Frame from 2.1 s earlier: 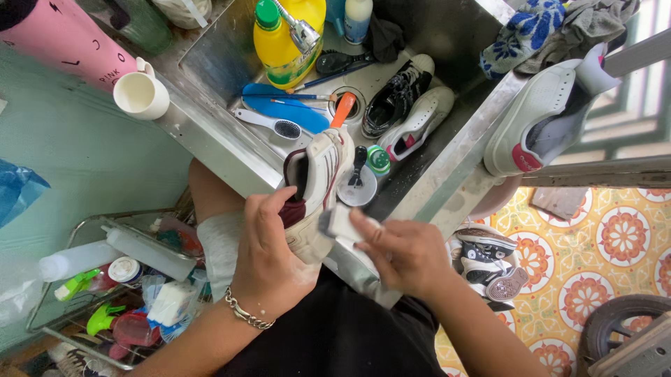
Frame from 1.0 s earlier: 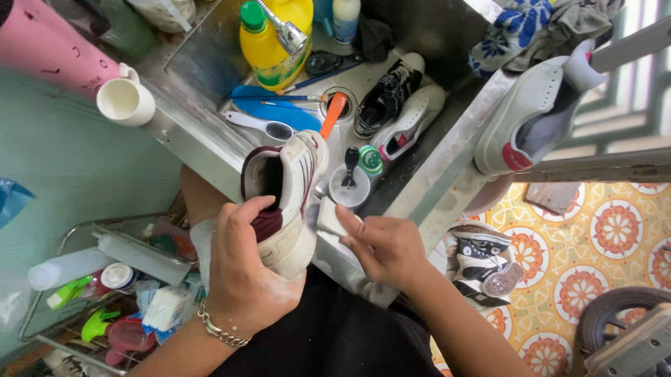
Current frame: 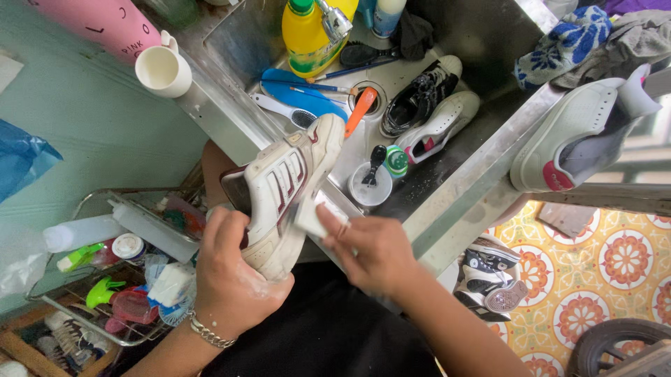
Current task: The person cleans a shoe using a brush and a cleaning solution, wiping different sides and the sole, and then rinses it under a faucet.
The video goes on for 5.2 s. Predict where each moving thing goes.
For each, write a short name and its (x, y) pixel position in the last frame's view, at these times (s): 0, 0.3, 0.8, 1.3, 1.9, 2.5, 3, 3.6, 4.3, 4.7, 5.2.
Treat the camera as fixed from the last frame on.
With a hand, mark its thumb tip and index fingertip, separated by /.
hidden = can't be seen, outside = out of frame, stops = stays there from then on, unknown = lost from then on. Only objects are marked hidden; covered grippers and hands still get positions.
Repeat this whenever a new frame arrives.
white sneaker with maroon trim: (283, 194) (290, 209) (296, 218) (299, 219) (303, 225) (293, 213) (300, 206) (302, 202) (299, 219) (293, 218) (299, 222)
white scrub brush: (315, 218) (329, 214) (366, 178) (368, 174) (378, 174) (358, 193) (324, 235) (326, 226) (371, 189) (363, 186) (386, 175)
left hand: (285, 265)/(251, 231) (286, 277)/(262, 236) (290, 287)/(274, 237) (288, 289)/(278, 240) (285, 289)/(280, 248) (280, 279)/(261, 233) (279, 274)/(259, 217) (292, 268)/(272, 224) (293, 286)/(283, 233) (286, 288)/(276, 236) (273, 289)/(273, 240)
right hand: (331, 243)/(323, 208) (350, 233)/(343, 198) (367, 210)/(365, 178) (374, 203)/(370, 168) (381, 203)/(377, 169) (360, 220)/(358, 186) (339, 257)/(330, 219) (340, 243)/(332, 210) (376, 212)/(373, 181) (376, 211)/(373, 181) (389, 203)/(387, 170)

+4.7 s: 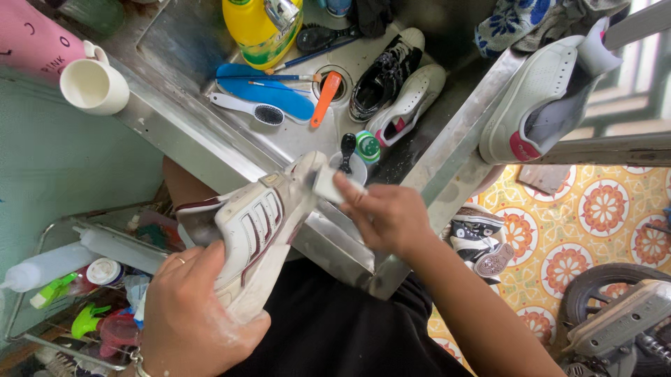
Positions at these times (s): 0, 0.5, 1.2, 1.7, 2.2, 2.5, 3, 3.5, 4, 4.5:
white sneaker with maroon trim: (257, 230) (265, 234) (260, 233) (257, 240) (266, 196) (305, 134) (355, 76) (339, 94) (306, 135) (310, 128)
white scrub brush: (329, 185) (352, 171) (345, 180) (347, 183) (376, 118) (385, 90) (432, 34) (403, 39) (330, 56) (337, 58)
chrome faucet with flexible hose: (281, 12) (281, 12) (281, 12) (281, 12) (281, 12) (281, 12) outside (288, 14) (285, 26) (285, 26)
left hand: (258, 305)/(240, 253) (245, 307)/(238, 257) (239, 310)/(236, 263) (236, 311)/(232, 260) (255, 264)/(231, 200) (270, 186)/(268, 130) outside outside (298, 77)/(300, 88) (288, 60)/(296, 72)
right hand: (347, 210)/(338, 180) (359, 199)/(351, 167) (352, 211)/(346, 178) (354, 210)/(347, 175) (364, 143)/(382, 110) (368, 101)/(334, 98) (394, 34)/(396, 29) (369, 46)/(366, 47) (308, 81)/(304, 87) (317, 76)/(311, 85)

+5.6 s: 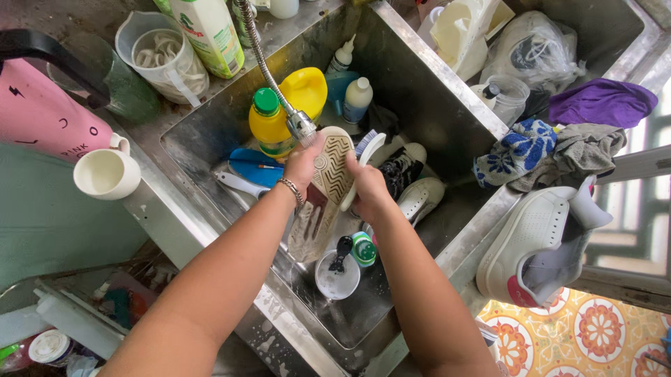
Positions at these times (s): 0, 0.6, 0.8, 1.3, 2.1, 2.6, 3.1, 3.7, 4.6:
white sneaker with maroon trim: (322, 194) (333, 195) (331, 194) (344, 170) (338, 172) (308, 194) (311, 188) (342, 168) (348, 157)
white scrub brush: (366, 152) (377, 145) (375, 145) (406, 137) (382, 143) (312, 166) (327, 161) (378, 153) (382, 146)
left hand: (321, 136)/(330, 136) (333, 135)/(338, 138) (332, 134)/(337, 137) (337, 141)/(342, 145) (329, 156)/(323, 156) (319, 198)/(310, 185) (323, 188)/(319, 187) (337, 153)/(342, 152) (336, 132)/(339, 139)
right hand: (351, 152)/(337, 161) (366, 143)/(347, 150) (354, 150)/(344, 153) (377, 139)/(374, 136) (361, 155)/(360, 156) (331, 183)/(333, 170) (340, 175)/(346, 168) (351, 159)/(346, 162) (350, 156)/(349, 157)

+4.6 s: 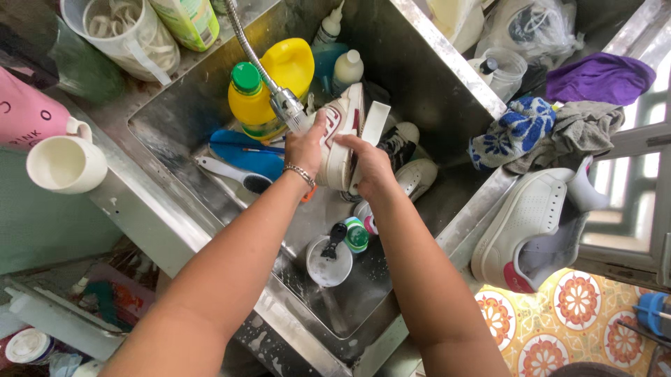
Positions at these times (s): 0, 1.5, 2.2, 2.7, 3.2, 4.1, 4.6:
white sneaker with maroon trim: (338, 138) (337, 159) (303, 325) (297, 358) (304, 344) (310, 351) (316, 376)
white scrub brush: (373, 126) (363, 131) (358, 217) (353, 296) (359, 294) (373, 288) (350, 287)
left hand: (323, 111)/(327, 119) (372, 204)/(342, 192) (279, 263)/(277, 253) (292, 254)/(311, 254) (316, 258)/(325, 250) (328, 266)/(325, 255) (326, 304)/(333, 288)
right hand: (340, 137)/(339, 138) (341, 137)/(335, 152) (332, 329)/(315, 294) (367, 327)/(347, 309) (346, 263)/(349, 261) (385, 315)/(413, 261) (354, 316)/(356, 277)

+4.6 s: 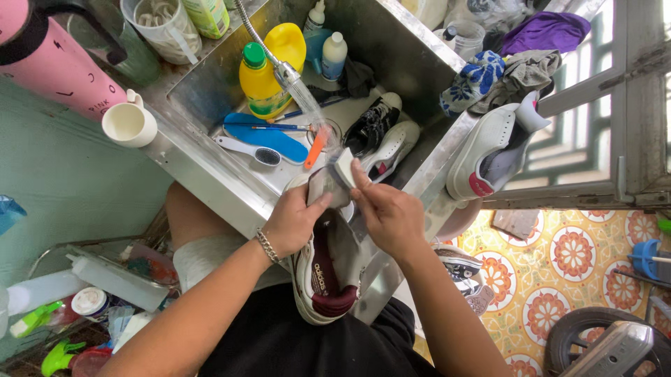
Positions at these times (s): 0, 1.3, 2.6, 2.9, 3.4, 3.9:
white scrub brush: (344, 172) (324, 196) (323, 203) (320, 216) (329, 202) (348, 192)
left hand: (328, 195)/(334, 189) (330, 211)/(329, 211) (328, 215)/(332, 209) (328, 216)/(338, 212) (329, 212)/(323, 210) (331, 215)/(325, 216)
right hand: (349, 195)/(347, 164) (342, 216)/(340, 184) (346, 219)/(339, 189) (342, 232)/(333, 203) (351, 217)/(344, 188) (358, 209)/(352, 180)

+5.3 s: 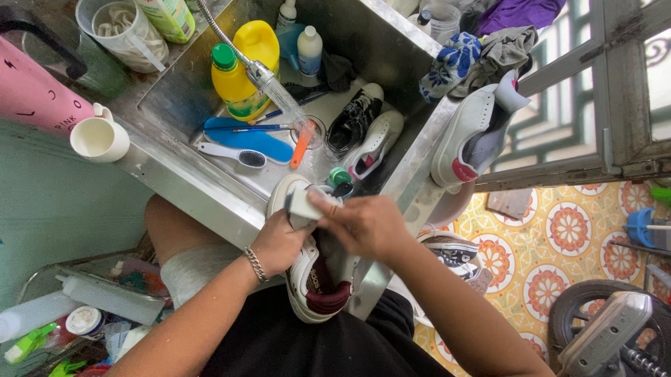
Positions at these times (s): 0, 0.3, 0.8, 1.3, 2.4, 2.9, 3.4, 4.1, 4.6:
white sneaker with maroon trim: (315, 254) (312, 254) (262, 228) (240, 223) (292, 189) stops
white scrub brush: (305, 206) (298, 214) (331, 186) hidden (305, 230) (303, 245) (303, 248) (320, 221) (309, 239)
left hand: (317, 221)/(319, 220) (312, 226)/(319, 215) (213, 198)/(219, 195) (164, 225)/(174, 223) (280, 212)/(293, 204) (284, 209)/(297, 201) (283, 213)/(296, 205) (283, 217)/(293, 207) (282, 215)/(293, 210)
right hand: (331, 215)/(318, 189) (324, 227)/(313, 197) (344, 198)/(341, 180) (324, 199)/(327, 197) (325, 249)/(314, 220) (324, 253)/(313, 227) (324, 252)/(312, 230) (327, 241)/(315, 218) (327, 247)/(314, 225)

